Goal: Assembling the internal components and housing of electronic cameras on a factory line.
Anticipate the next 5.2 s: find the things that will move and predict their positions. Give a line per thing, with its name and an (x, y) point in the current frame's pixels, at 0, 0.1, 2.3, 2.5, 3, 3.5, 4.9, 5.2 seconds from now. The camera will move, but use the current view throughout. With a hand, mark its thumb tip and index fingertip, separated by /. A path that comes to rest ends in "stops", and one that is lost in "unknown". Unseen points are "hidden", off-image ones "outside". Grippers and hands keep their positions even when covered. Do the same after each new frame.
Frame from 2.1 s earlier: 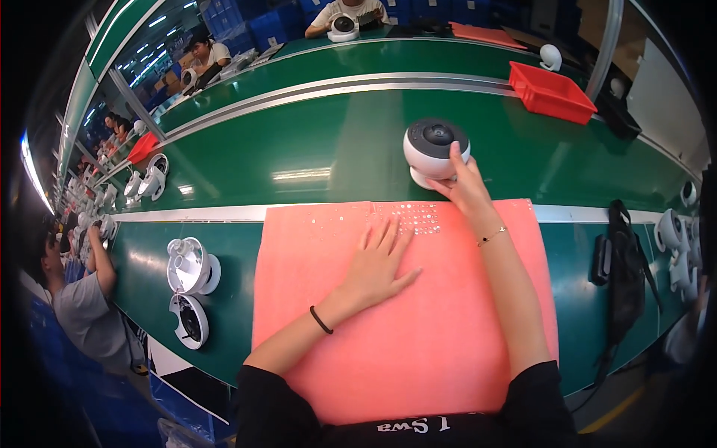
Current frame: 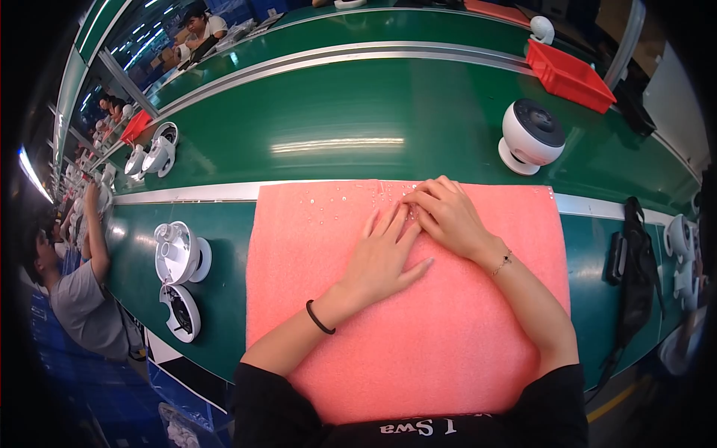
white camera body with lens and motor: (159, 156) (159, 156) (159, 156) (159, 156) (159, 156) (159, 156) (219, 138) (231, 134)
white camera front cover with black face: (167, 133) (167, 133) (167, 133) (167, 133) (167, 133) (167, 133) (223, 113) (233, 105)

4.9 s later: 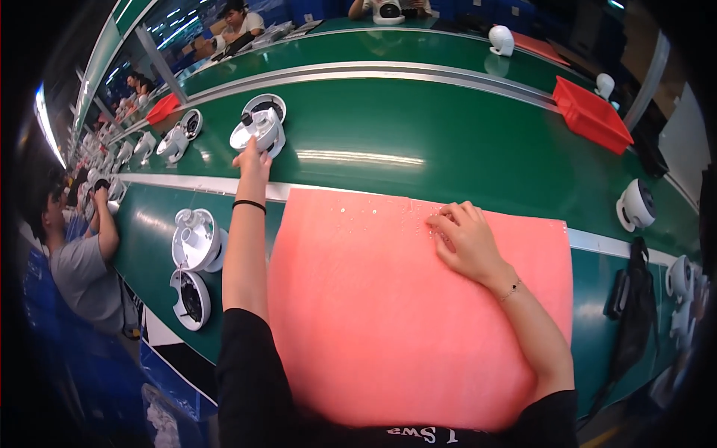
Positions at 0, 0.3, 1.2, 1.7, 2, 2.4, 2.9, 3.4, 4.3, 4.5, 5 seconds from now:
white camera body with lens and motor: (257, 132) (269, 130) (370, 230) (397, 353) (401, 341) (401, 341) (399, 321) (402, 319) (406, 319) (411, 332) (393, 182)
white camera front cover with black face: (267, 108) (277, 104) (533, 304) outside (429, 396) (398, 373) (404, 372) (412, 373) (412, 380) (417, 393) (378, 263)
left hand: (256, 132)/(250, 146) (255, 140)/(253, 140) (322, 188)/(349, 193) (466, 345)/(448, 347) (369, 357)/(381, 340) (363, 404)/(366, 373) (383, 392)/(356, 365) (382, 390)/(342, 379) (390, 387)/(385, 344) (397, 398)/(383, 311) (333, 263)/(349, 202)
right hand: (441, 237)/(435, 225) (440, 236)/(434, 222) (502, 292)/(493, 309) (451, 404)/(451, 353) (459, 374)/(457, 328) (435, 369)/(436, 322) (436, 348)/(453, 328) (431, 335)/(461, 328) (433, 363)/(440, 304) (427, 381)/(439, 314) (399, 299)/(425, 180)

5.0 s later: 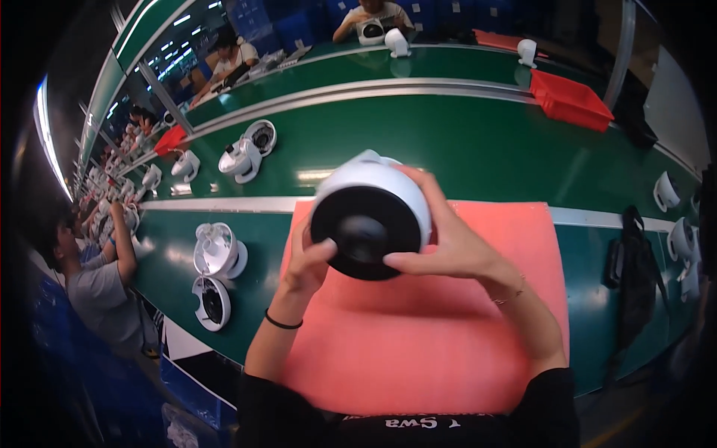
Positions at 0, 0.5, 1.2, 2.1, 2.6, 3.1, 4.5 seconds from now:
white camera body with lens and motor: (375, 174) (404, 152) (471, 158) (492, 158) (463, 217) (435, 285) (445, 304)
white camera front cover with black face: (366, 227) (372, 169) (474, 136) (498, 137) (476, 187) (462, 280) (435, 353)
left hand: (336, 241)/(346, 198) (339, 153)/(370, 151) (422, 243)/(422, 220) unknown
right hand: (387, 258)/(400, 169) (384, 195)/(418, 141) (399, 216)/(397, 213) (490, 171)/(502, 128) (488, 239)/(493, 176) (459, 342)/(477, 226) (400, 411)/(395, 402)

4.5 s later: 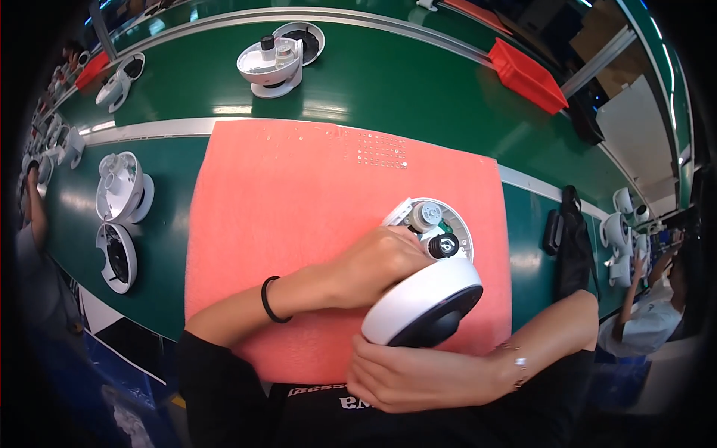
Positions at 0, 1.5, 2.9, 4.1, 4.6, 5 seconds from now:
white camera front cover with black face: (423, 305) (434, 334) (440, 326) (429, 338) (408, 345) (408, 342)
left hand: (414, 289)/(424, 277) (378, 354)/(378, 322) (410, 360)/(393, 313) (402, 366)/(392, 351) (369, 375)/(357, 374) (365, 361)/(336, 374)
right hand: (384, 377)/(377, 367) (456, 342)/(471, 304) (453, 356)/(458, 300) (453, 348)/(468, 342) (450, 363)/(457, 370) (441, 360)/(443, 362)

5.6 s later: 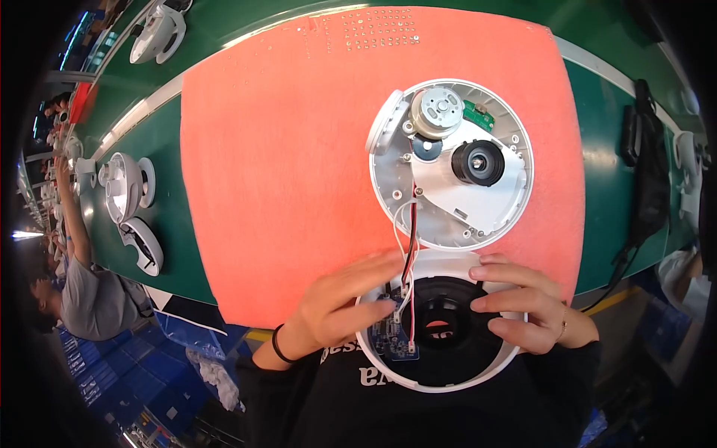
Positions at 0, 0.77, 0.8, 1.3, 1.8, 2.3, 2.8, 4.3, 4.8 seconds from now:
white camera front cover with black face: (439, 321) (431, 324) (431, 323) (435, 325) (410, 315) (431, 302) (445, 307) (446, 305) (440, 320)
open white camera with attached cover: outside outside outside outside outside (582, 3) (616, 118) (619, 126) (619, 126)
left hand: (385, 316)/(393, 290) (365, 306)/(398, 266) (362, 306)/(402, 263) (356, 307)/(401, 267) (394, 328)/(347, 304) (405, 303)/(369, 288) (412, 321)/(372, 293) (421, 340)/(397, 296) (379, 319)/(382, 331)
right hand: (477, 326)/(480, 327) (496, 325)/(465, 284) (495, 326)/(463, 286) (475, 317)/(457, 273) (612, 152)/(611, 93) (597, 25)/(582, 23) (630, 172)/(639, 159) (460, 342)/(484, 295) (471, 322)/(475, 291)

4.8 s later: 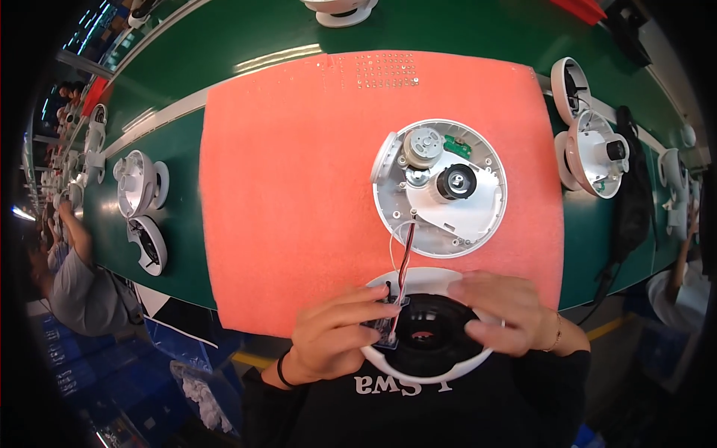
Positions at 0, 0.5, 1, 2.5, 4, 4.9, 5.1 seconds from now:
white camera body with lens and motor: (439, 188) (439, 188) (439, 188) (414, 184) (441, 159) (364, 17) (393, 13)
white camera front cover with black face: (426, 325) (436, 330) (458, 317) (448, 246) (473, 229) outside outside
left hand: (371, 325)/(373, 334) (389, 349)/(384, 344) (410, 328)/(407, 287) (419, 288)/(380, 239) (431, 265)/(396, 124) outside/(340, 11) (398, 111)/(385, 77)
right hand: (455, 329)/(457, 298) (498, 326)/(457, 280) (548, 187)/(503, 132) (493, 234)/(500, 210) (458, 245)/(476, 124) outside outside

